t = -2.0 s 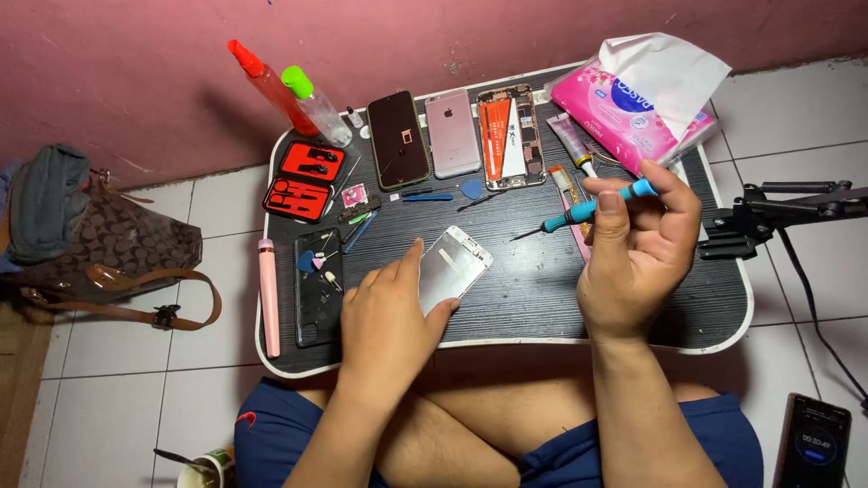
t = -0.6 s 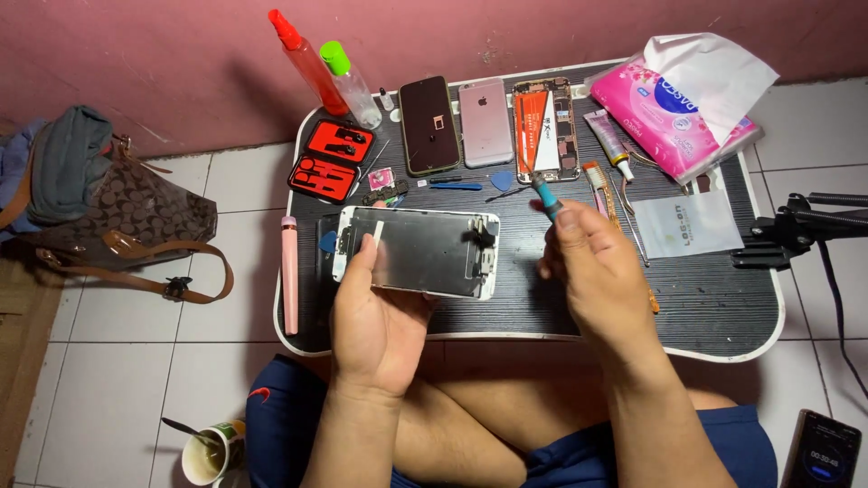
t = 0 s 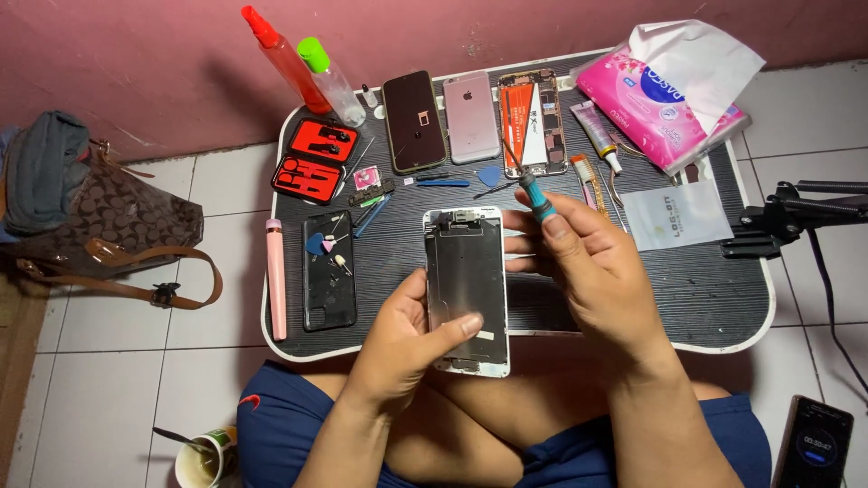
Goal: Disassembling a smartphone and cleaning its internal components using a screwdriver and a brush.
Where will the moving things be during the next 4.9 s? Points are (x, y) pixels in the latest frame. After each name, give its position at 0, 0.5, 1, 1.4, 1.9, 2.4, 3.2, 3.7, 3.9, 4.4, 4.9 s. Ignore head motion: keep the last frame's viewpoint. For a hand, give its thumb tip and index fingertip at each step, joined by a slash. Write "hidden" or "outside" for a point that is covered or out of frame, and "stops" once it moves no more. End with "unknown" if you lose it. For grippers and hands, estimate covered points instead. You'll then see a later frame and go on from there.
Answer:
white-framed phone screen assembly: (467, 291) (441, 275) (441, 300) (440, 301) (431, 295) (427, 303) (423, 306) (418, 303) (416, 297) stops
teal-handled screwdriver: (540, 203) (578, 210) (557, 247) (555, 251) (553, 271) (544, 277) (523, 284) (511, 302) stops
left hand: (471, 329)/(469, 280) (449, 269)/(453, 244) (441, 281)/(448, 235) (441, 286)/(446, 231) (435, 285)/(437, 249) (430, 287)/(440, 247) (423, 283)/(439, 246) (414, 277)/(430, 237) (415, 274)/(431, 242) stops
right hand: (549, 224)/(519, 201) (586, 232)/(592, 202) (558, 272)/(559, 238) (555, 266)/(560, 241) (554, 289)/(562, 262) (543, 293)/(552, 268) (520, 302)/(529, 275) (507, 320)/(516, 293) stops

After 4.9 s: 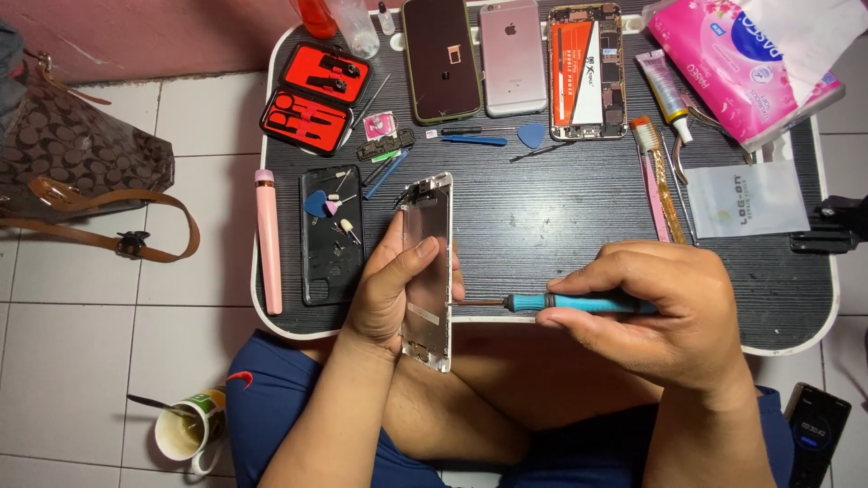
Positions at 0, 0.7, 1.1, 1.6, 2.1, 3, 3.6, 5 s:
white-framed phone screen assembly: (427, 271) (429, 271) (433, 262) (445, 249) (448, 248) (451, 249) (451, 248) (502, 261)
teal-handled screwdriver: (553, 302) (556, 304) (566, 297) (576, 280) (578, 276) (587, 280) (579, 277) (644, 215)
left hand: (430, 247)/(446, 204) (432, 248)/(445, 199) (440, 242)/(441, 198) (465, 232)/(444, 172) (467, 229)/(448, 170) (468, 232)/(447, 174) (470, 230)/(449, 173) (533, 263)/(500, 183)
right hand: (545, 322)/(562, 294) (549, 323)/(567, 298) (558, 314)/(576, 293) (593, 278)/(593, 276) (594, 308)/(576, 296) (585, 304)/(579, 276) (591, 286)/(579, 268) (635, 233)/(646, 206)

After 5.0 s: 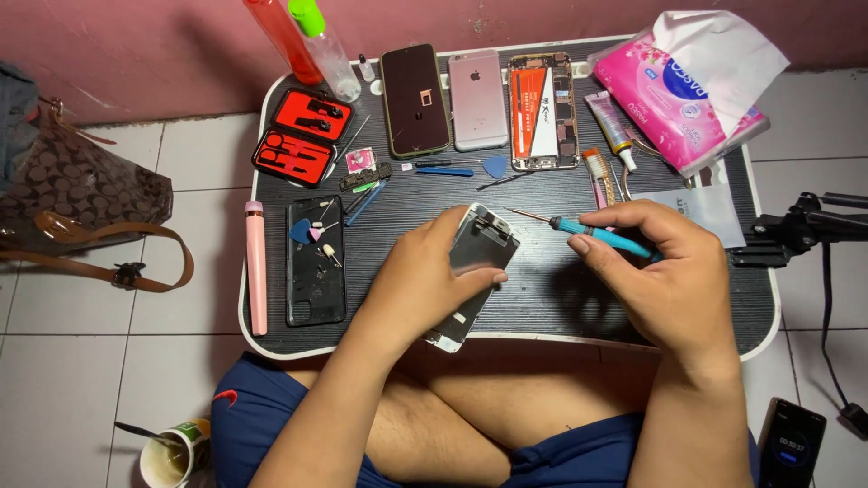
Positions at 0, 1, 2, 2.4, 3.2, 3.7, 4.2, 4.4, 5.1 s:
white-framed phone screen assembly: (468, 277) (481, 263) (481, 263) (481, 263) (477, 261) (446, 248) (424, 222) (423, 222) (429, 219)
teal-handled screwdriver: (586, 232) (588, 226) (600, 212) (601, 212) (620, 209) (600, 217) (548, 273) (541, 279) (532, 284)
left hand: (498, 279)/(467, 210) (489, 195)/(491, 185) (463, 224)/(467, 160) (456, 257)/(416, 166) (476, 300)/(462, 230) (445, 227)/(444, 210) (428, 253)/(419, 194) (432, 263)/(421, 194) (446, 272)/(420, 184)
right hand: (580, 248)/(587, 224) (579, 242)/(584, 221) (601, 217)/(601, 205) (600, 217)/(603, 205) (615, 206)/(614, 199) (601, 216)/(607, 201) (549, 291)/(560, 266) (540, 296)/(552, 273) (531, 300)/(542, 278)

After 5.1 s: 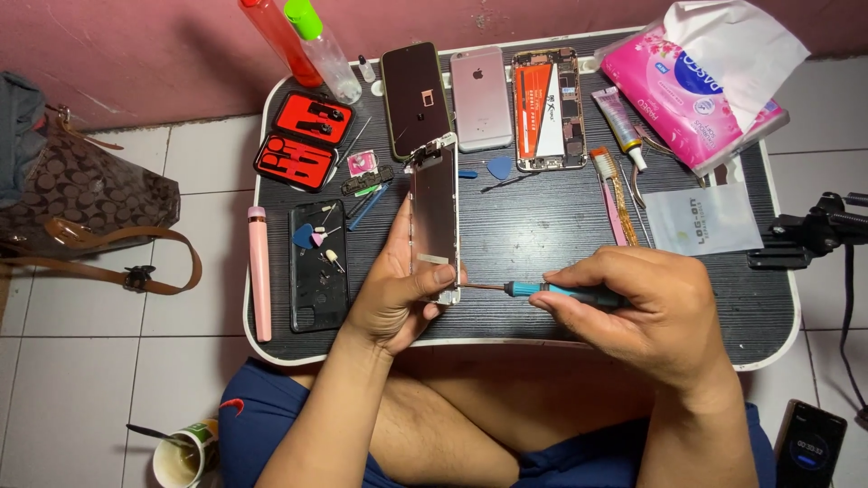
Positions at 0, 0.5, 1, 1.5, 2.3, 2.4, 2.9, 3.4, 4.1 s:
white-framed phone screen assembly: (435, 220) (441, 216) (440, 215) (445, 215) (446, 215) (446, 215) (473, 269) (493, 288) (493, 288)
teal-handled screwdriver: (545, 291) (561, 287) (559, 287) (566, 284) (568, 281) (569, 281) (596, 266) (601, 261) (617, 250)
left hand: (453, 278)/(427, 182) (469, 273)/(408, 179) (467, 270)/(406, 178) (472, 271)/(410, 176) (472, 272)/(411, 177) (473, 272)/(410, 178) (475, 273)/(473, 225) (513, 263)/(511, 227) (456, 123)/(457, 121)
right hand: (544, 308)/(556, 285) (561, 290)/(568, 283) (562, 289)/(561, 287) (568, 285)/(566, 281) (560, 303)/(566, 275) (562, 303)/(566, 275) (602, 273)/(599, 259) (605, 270)/(602, 256) (618, 258)/(616, 247)

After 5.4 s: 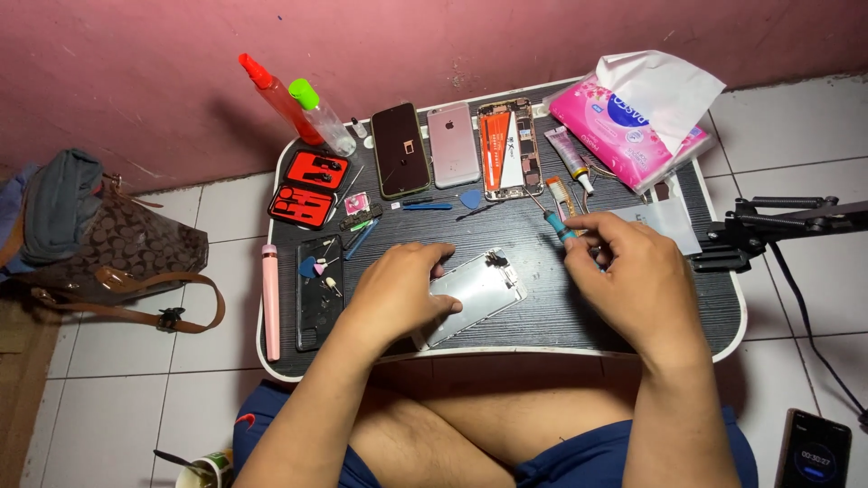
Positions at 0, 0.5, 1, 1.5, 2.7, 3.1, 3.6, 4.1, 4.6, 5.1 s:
white-framed phone screen assembly: (462, 297) (463, 290) (432, 252) (399, 248) (376, 244) (379, 244) (391, 243) (392, 247) stops
teal-handled screwdriver: (564, 233) (542, 251) (547, 243) (550, 243) (471, 311) stops
left hand: (453, 310)/(448, 253) (468, 326)/(454, 254) (431, 254)/(445, 238) (375, 255)/(422, 215) (352, 255)/(401, 216) (354, 256)/(402, 216) (367, 258)/(418, 222) stops
right hand: (578, 249)/(572, 232) (557, 275)/(552, 256) (547, 258)/(547, 248) (554, 260)/(581, 242) (470, 320)/(473, 304) (468, 318)/(474, 305) (453, 331)/(470, 302) (458, 318)/(469, 311) (463, 334)/(459, 309) (457, 339)/(468, 293)

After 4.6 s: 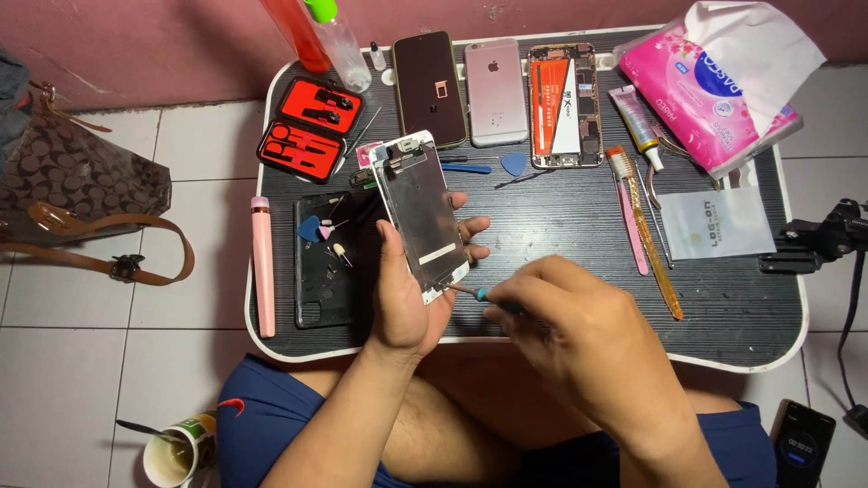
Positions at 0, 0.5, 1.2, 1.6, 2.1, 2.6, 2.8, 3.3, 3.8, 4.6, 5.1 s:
white-framed phone screen assembly: (420, 214) (423, 216) (422, 216) (471, 251) (512, 268) (521, 267) stops
teal-handled screwdriver: (506, 300) (508, 302) (512, 298) (584, 266) (610, 251) (614, 250) (630, 232) (637, 230) (645, 223) (643, 214) (642, 216)
left hand: (379, 222)/(442, 186) (382, 223)/(443, 183) (380, 221)/(439, 181) (455, 247)/(458, 265) (509, 245)/(497, 216) (526, 225)/(525, 217) (491, 140)/(491, 134) (487, 119)/(491, 111) (478, 252)/(467, 214) (512, 170)/(488, 116) (503, 162)/(472, 100)
right hand: (496, 328)/(495, 299) (488, 332)/(506, 279) (502, 319)/(508, 296) (581, 275)/(591, 260) (607, 261)/(611, 243) (615, 259)/(611, 241) (629, 239)/(634, 223) (635, 237)/(642, 221) (647, 226)/(648, 218) (641, 220)/(646, 213) (641, 219)/(645, 214)

